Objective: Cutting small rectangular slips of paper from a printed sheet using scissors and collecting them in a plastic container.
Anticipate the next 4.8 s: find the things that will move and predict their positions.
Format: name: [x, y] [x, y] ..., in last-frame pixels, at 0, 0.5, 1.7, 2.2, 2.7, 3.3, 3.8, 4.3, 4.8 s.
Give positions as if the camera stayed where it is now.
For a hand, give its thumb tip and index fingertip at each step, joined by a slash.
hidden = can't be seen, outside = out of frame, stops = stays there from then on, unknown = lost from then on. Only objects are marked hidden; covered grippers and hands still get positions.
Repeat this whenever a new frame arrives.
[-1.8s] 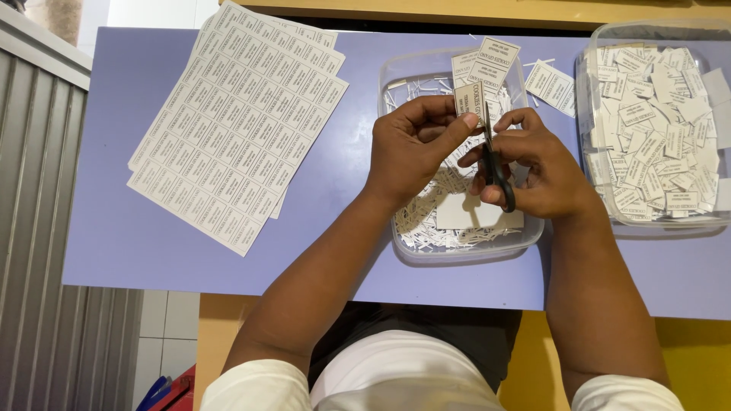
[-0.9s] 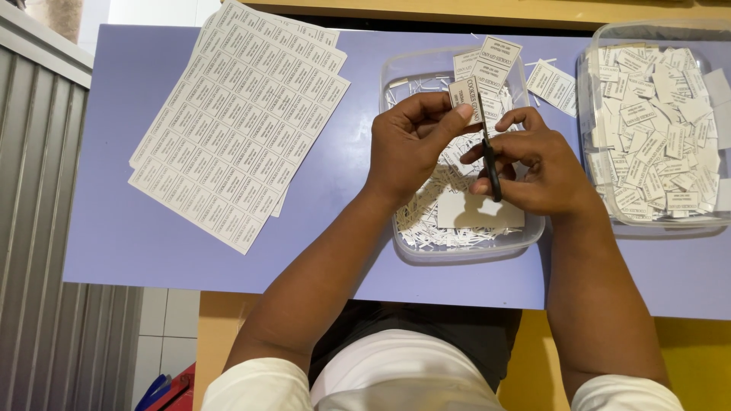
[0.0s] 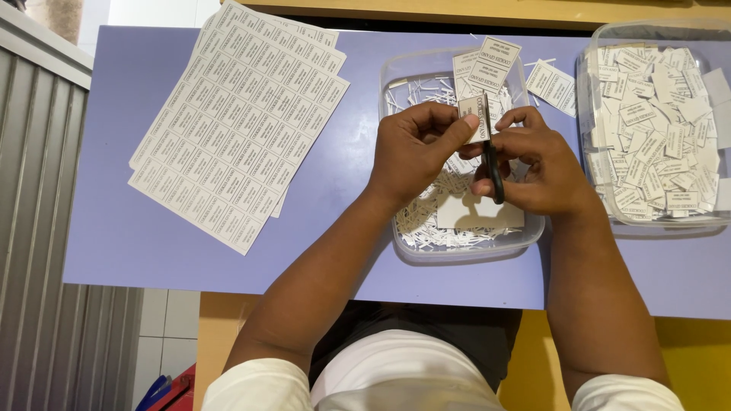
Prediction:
small printed paper slip: [473, 118] [475, 120] [464, 101] [479, 99] stops
left hand: [468, 118]/[463, 124] [477, 122]/[472, 127] [463, 108]/[456, 104] [471, 107]/[465, 98] [477, 113]/[475, 113] stops
right hand: [467, 191]/[474, 162] [470, 189]/[478, 164] [478, 183]/[473, 167] [470, 191]/[473, 155] [472, 197]/[473, 162] [478, 199]/[476, 166] stops

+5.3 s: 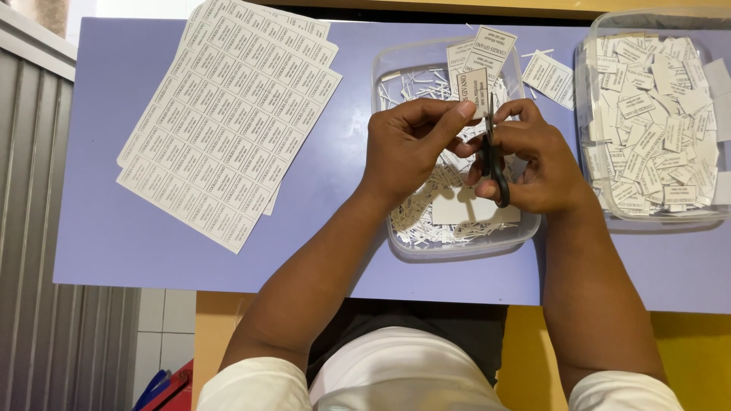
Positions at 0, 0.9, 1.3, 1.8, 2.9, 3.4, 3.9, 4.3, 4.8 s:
black-handled scissors: [491, 150] [487, 142] [492, 146] [493, 143] [476, 148] [446, 127] [494, 108] [543, 89] [568, 83]
small printed paper slip: [473, 91] [468, 89] [471, 93] [477, 101] [489, 118] [638, 160] hidden hidden hidden
left hand: [468, 108]/[469, 109] [465, 104]/[466, 107] [465, 107]/[467, 109] [475, 115]/[475, 117] [477, 131]/[478, 125] [614, 167]/[607, 167] [650, 44]/[666, 39] [474, 75]/[481, 22] [475, 55]/[482, 31]
right hand: [471, 200]/[472, 166] [465, 187]/[474, 164] [466, 191]/[471, 162] [466, 187]/[479, 164] [456, 167]/[470, 150] [457, 160]/[465, 151] [461, 155]/[471, 101] [501, 112]/[515, 86] [519, 100]/[529, 85]

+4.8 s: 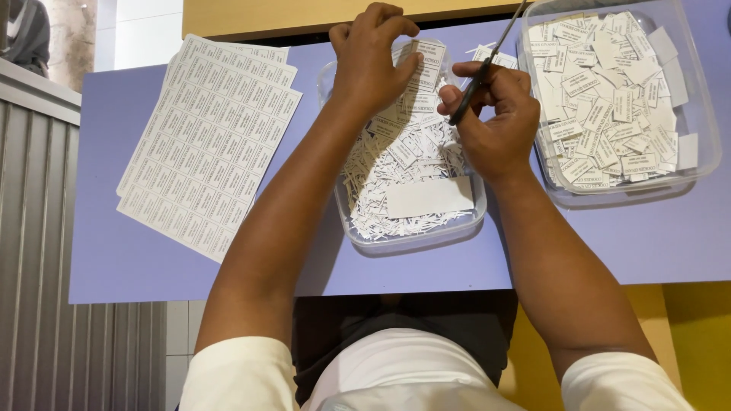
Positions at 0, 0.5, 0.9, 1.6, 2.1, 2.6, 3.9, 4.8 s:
black-handled scissors: [485, 67] [503, 62] [497, 61] [509, 57] [496, 65] [430, 107] [423, 125] [427, 126]
printed strip of paper labels: [425, 75] [425, 75] [425, 75] [422, 84] [400, 76] [367, 54] [352, 60] [375, 75]
clear plastic container of thin paper trimmings: [404, 154] [414, 181] [413, 181] [413, 172] stops
left hand: [418, 55]/[419, 32] [445, 72]/[414, 47] [428, 110]/[395, 99] [420, 105]/[408, 110] [400, 82]/[399, 74] [366, 67]/[364, 45] [374, 76]/[380, 72] [394, 92]/[390, 87]
right hand: [444, 89]/[454, 74] [464, 73]/[473, 64] [459, 73]/[467, 65] [470, 68]/[477, 59] [454, 86]/[462, 70] [406, 143]/[407, 108] [404, 164]/[400, 129] [408, 166]/[406, 138]

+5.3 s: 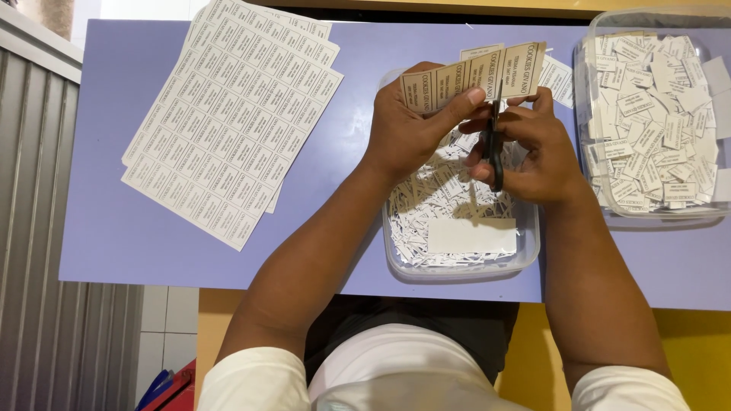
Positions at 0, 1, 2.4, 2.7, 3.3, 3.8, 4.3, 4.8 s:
printed strip of paper labels: [472, 79] [478, 89] [460, 95] [443, 80] [465, 76] [471, 84] [473, 85] [472, 79]
left hand: [477, 97]/[467, 88] [485, 108]/[477, 96] [447, 90]/[440, 98] [434, 77]/[435, 81] [459, 83]/[457, 81] stops
right hand: [469, 173]/[469, 159] [469, 167]/[482, 152] [468, 167]/[470, 135] [464, 176]/[462, 141] [464, 183]/[477, 171] [466, 182]/[467, 155] [471, 183]/[468, 156] [463, 180]/[465, 145]

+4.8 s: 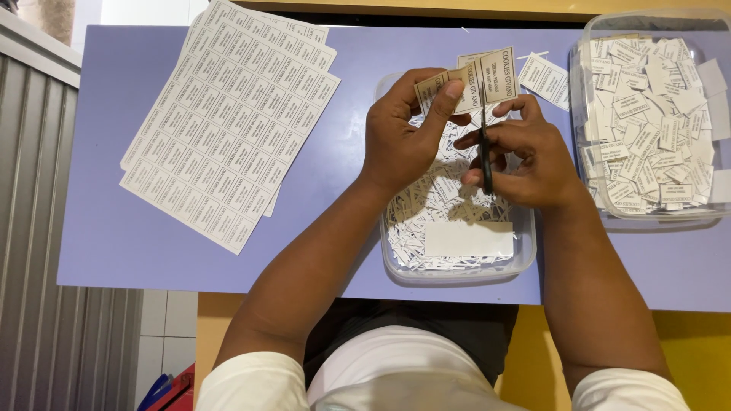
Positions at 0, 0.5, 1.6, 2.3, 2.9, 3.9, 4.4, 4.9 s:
printed strip of paper labels: [466, 83] [472, 98] [466, 101] [455, 78] [470, 81] [474, 88] [471, 105] [469, 107]
left hand: [456, 91]/[458, 87] [465, 100]/[466, 95] [440, 96]/[441, 112] [439, 84]/[442, 85] [454, 89]/[455, 90] [460, 92]/[463, 90] [471, 106]/[472, 107] [471, 106]/[469, 111]
right hand: [460, 183]/[461, 149] [463, 183]/[466, 153] [463, 177]/[466, 148] [465, 190]/[459, 156] [460, 191]/[470, 174] [460, 178]/[462, 152] [467, 180]/[469, 155] [467, 175]/[467, 144]

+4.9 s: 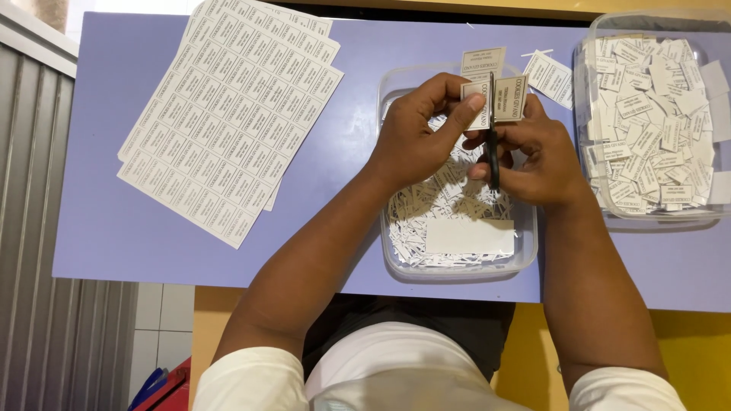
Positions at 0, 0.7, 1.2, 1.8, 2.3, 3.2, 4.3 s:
printed strip of paper labels: [476, 104] [467, 86] [477, 91] [473, 92] [475, 101] [479, 106] [463, 103]
left hand: [479, 103]/[476, 108] [471, 98]/[466, 81] [476, 107]/[471, 82] [473, 96]/[466, 99] [474, 97]/[466, 111] [471, 101]/[468, 110] [477, 105]/[475, 103]
right hand: [470, 173]/[471, 142] [475, 182]/[469, 160] [476, 181]/[475, 166] [468, 179]/[468, 149] [473, 186]/[467, 160] [464, 180]/[475, 161] [473, 185]/[470, 164]

